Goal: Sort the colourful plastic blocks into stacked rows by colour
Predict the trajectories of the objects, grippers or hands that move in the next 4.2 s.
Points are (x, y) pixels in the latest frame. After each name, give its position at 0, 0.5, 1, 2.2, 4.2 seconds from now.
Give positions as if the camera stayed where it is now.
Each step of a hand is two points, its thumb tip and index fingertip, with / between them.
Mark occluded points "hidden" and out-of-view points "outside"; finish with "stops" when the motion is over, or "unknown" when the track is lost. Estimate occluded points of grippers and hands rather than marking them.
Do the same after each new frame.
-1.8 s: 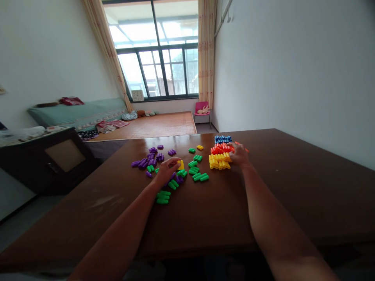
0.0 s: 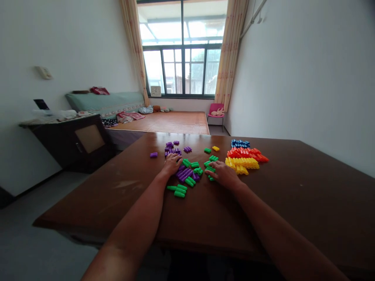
left hand: (182, 159)/(182, 158) (184, 160)/(187, 159) (183, 159)/(187, 158) (229, 150)/(231, 155) (242, 149)/(233, 145)
right hand: (208, 170)/(208, 166) (213, 150)/(211, 149) unknown

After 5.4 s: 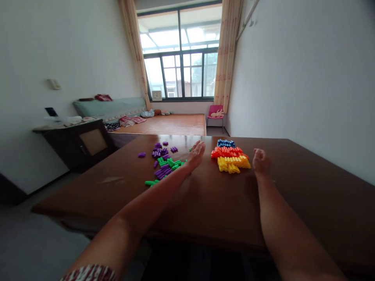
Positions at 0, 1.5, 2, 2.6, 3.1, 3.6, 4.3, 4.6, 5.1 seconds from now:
purple plastic block: hidden (194, 177) (194, 177) (194, 177) (194, 176) (226, 180) (220, 181) stops
right hand: (257, 149)/(253, 150) (190, 161)/(190, 159) (195, 161)/(193, 159) (200, 158)/(199, 157) (193, 180)/(195, 176) (220, 182)/(226, 182) (230, 173)/(229, 178) (207, 177)/(206, 178) (194, 178)/(194, 180)

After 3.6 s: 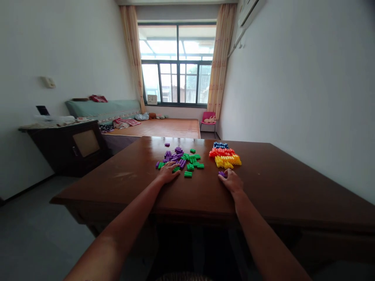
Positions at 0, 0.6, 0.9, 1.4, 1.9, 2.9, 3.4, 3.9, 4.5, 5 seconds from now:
purple plastic block: hidden hidden hidden hidden hidden hidden hidden (184, 161) (197, 165) (231, 176)
left hand: (180, 171)/(179, 165) (172, 162)/(174, 163) (171, 161)/(173, 160) (165, 158)/(163, 156) (164, 159)/(166, 155) (179, 160)/(182, 159) (180, 158)/(181, 158) (183, 163)/(183, 160) (197, 168)/(198, 164) (181, 158)/(184, 157)
right hand: (218, 175)/(223, 175) (226, 168)/(225, 173) (208, 170)/(207, 171) (197, 172)/(197, 174) (197, 173)/(196, 174) (227, 170)/(229, 173) (218, 172)/(217, 169) (221, 170)/(218, 167) (201, 166)/(199, 163) (232, 172)/(232, 171)

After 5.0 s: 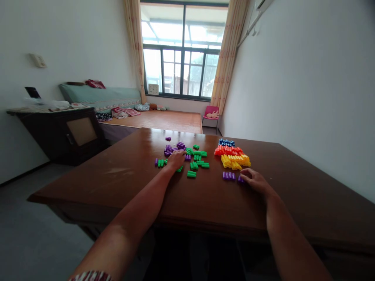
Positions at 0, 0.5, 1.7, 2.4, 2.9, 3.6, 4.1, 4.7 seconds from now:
purple plastic block: hidden hidden (187, 161) (254, 178) (247, 179) (246, 179) (252, 179) (251, 178)
purple plastic block: hidden hidden (179, 152) (205, 163) (222, 173) (228, 176) (225, 176) (225, 174)
left hand: (184, 155)/(187, 153) (178, 160)/(177, 158) (178, 156)/(179, 148) (204, 168)/(205, 161) (225, 181)/(226, 170) (235, 182)/(233, 173) (223, 181)/(220, 171) (226, 180)/(222, 175)
right hand: (242, 175)/(241, 172) (245, 170)/(242, 167) (186, 161)/(184, 159) (252, 181)/(251, 176) (240, 182)/(240, 173) (237, 180)/(236, 172) (253, 184)/(253, 177) (253, 183)/(253, 176)

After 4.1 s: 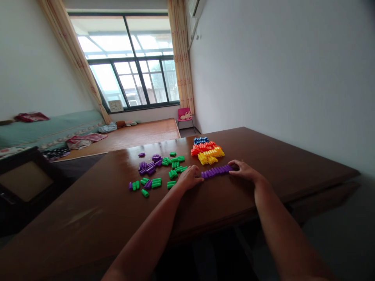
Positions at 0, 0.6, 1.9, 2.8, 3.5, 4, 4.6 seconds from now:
purple plastic block: hidden hidden hidden (163, 168) (188, 184) (221, 161) (215, 167)
purple plastic block: hidden hidden (144, 173) (147, 171) (175, 168) (198, 166) (206, 169)
left hand: (203, 180)/(200, 172) (206, 178)/(201, 175) (146, 176)/(146, 171) (148, 176)/(148, 174) (186, 173)/(185, 174) (201, 170)/(200, 165) (209, 174)/(206, 168)
right hand: (230, 172)/(228, 166) (229, 172)/(228, 165) (225, 159)/(224, 156) (167, 172)/(163, 166) (191, 191)/(186, 182) (224, 165)/(221, 159) (215, 172)/(211, 164)

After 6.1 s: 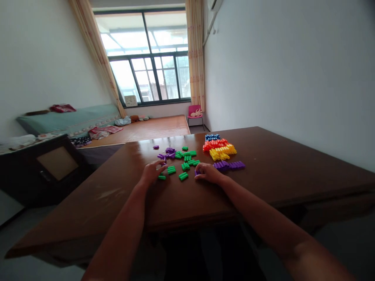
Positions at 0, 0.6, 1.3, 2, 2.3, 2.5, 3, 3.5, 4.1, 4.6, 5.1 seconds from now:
purple plastic block: (198, 173) (239, 160) (239, 162) hidden hidden hidden hidden hidden hidden hidden hidden
purple plastic block: (163, 165) (220, 158) (231, 162) hidden hidden hidden hidden hidden hidden hidden hidden
purple plastic block: hidden hidden hidden hidden hidden (177, 164) (176, 165) (190, 159) (201, 173) (243, 160) (241, 162)
purple plastic block: hidden hidden hidden hidden hidden (168, 162) (166, 163) (167, 157) (166, 168) (172, 155) (213, 155)
left hand: (167, 167)/(165, 164) (220, 163)/(221, 157) (233, 167)/(232, 159) (167, 158)/(166, 153) (168, 166)/(167, 162) (165, 162)/(164, 162) (167, 167)/(168, 160) (169, 160)/(169, 158) (165, 172)/(170, 166) (177, 158)/(176, 152) (217, 163)/(216, 155)
right hand: (196, 177)/(197, 172) (240, 165)/(238, 160) (239, 166)/(236, 159) (246, 158)/(244, 153) (245, 158)/(243, 153) (218, 153)/(216, 149) (178, 168)/(174, 165) (191, 159)/(190, 158) (203, 176)/(200, 171) (245, 161)/(242, 155) (245, 162)/(241, 155)

